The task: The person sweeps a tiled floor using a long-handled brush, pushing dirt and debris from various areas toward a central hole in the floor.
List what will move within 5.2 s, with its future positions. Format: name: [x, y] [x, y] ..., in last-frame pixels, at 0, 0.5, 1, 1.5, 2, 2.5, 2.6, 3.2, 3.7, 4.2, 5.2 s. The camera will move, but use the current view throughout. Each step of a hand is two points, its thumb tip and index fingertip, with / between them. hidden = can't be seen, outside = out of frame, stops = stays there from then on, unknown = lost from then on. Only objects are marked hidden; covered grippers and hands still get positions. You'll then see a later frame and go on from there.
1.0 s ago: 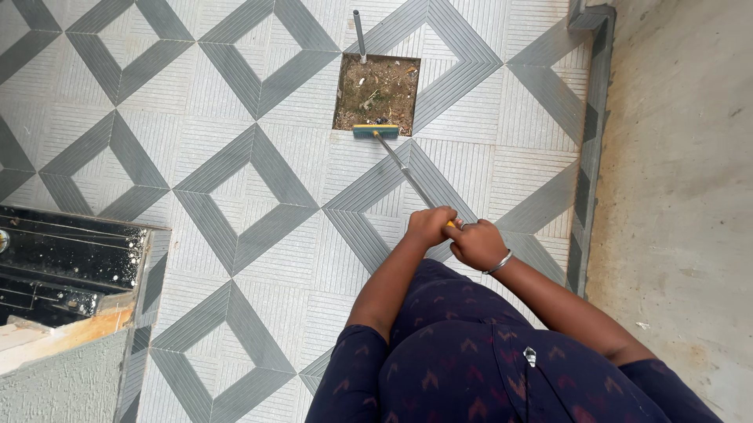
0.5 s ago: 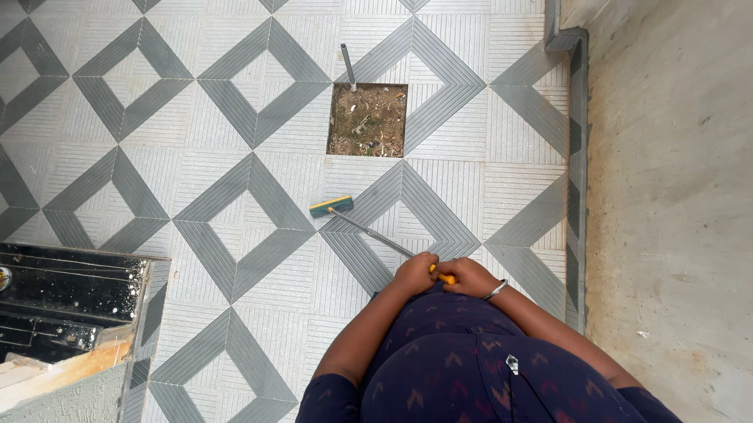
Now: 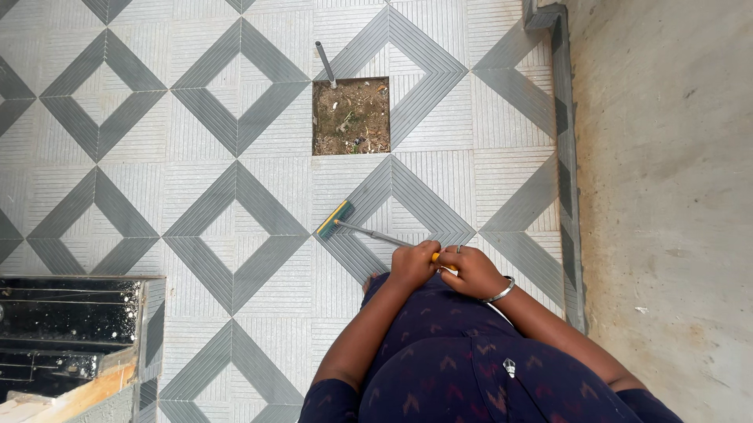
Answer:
long-handled green brush with yellow grip: [374, 235] [429, 161] [439, 145] [365, 146] [508, 221] [531, 248] [523, 243] [435, 179] [409, 161] [454, 143] [385, 140]
left hand: [442, 257]/[436, 252] [477, 234]/[464, 232] [425, 233]/[427, 221] [419, 228]/[420, 221] [465, 296]/[476, 285] [446, 286]/[458, 283] [445, 285]/[456, 281] [421, 262]/[424, 257] [428, 253]/[429, 249] [440, 214]/[434, 208] [432, 172]/[425, 167]
right hand: [443, 272]/[437, 267] [452, 253]/[453, 244] [405, 228]/[417, 223] [423, 243]/[424, 237] [447, 296]/[456, 291] [432, 280]/[446, 281] [432, 277]/[445, 281] [411, 272]/[423, 266] [432, 272]/[438, 269] [438, 272]/[444, 253] [456, 281]/[465, 270]

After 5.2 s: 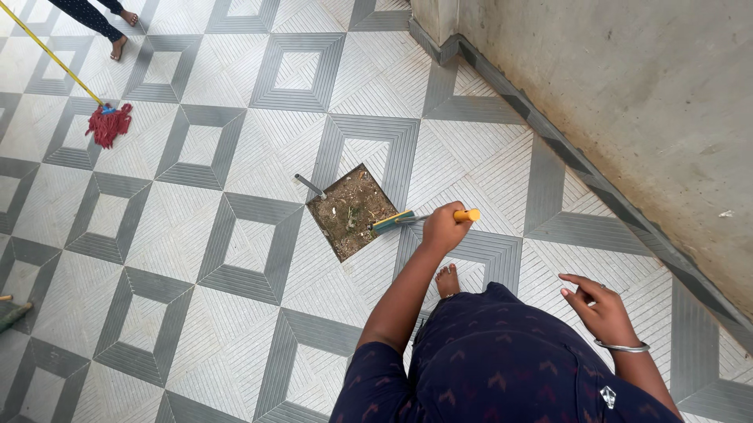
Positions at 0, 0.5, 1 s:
long-handled green brush with yellow grip: [418, 219] [558, 231] [571, 239]
left hand: [473, 219]/[464, 218] [558, 271]/[546, 266] [514, 284]/[504, 288]
right hand: [562, 297]/[561, 281] [537, 310]/[557, 272] [480, 272]/[487, 276]

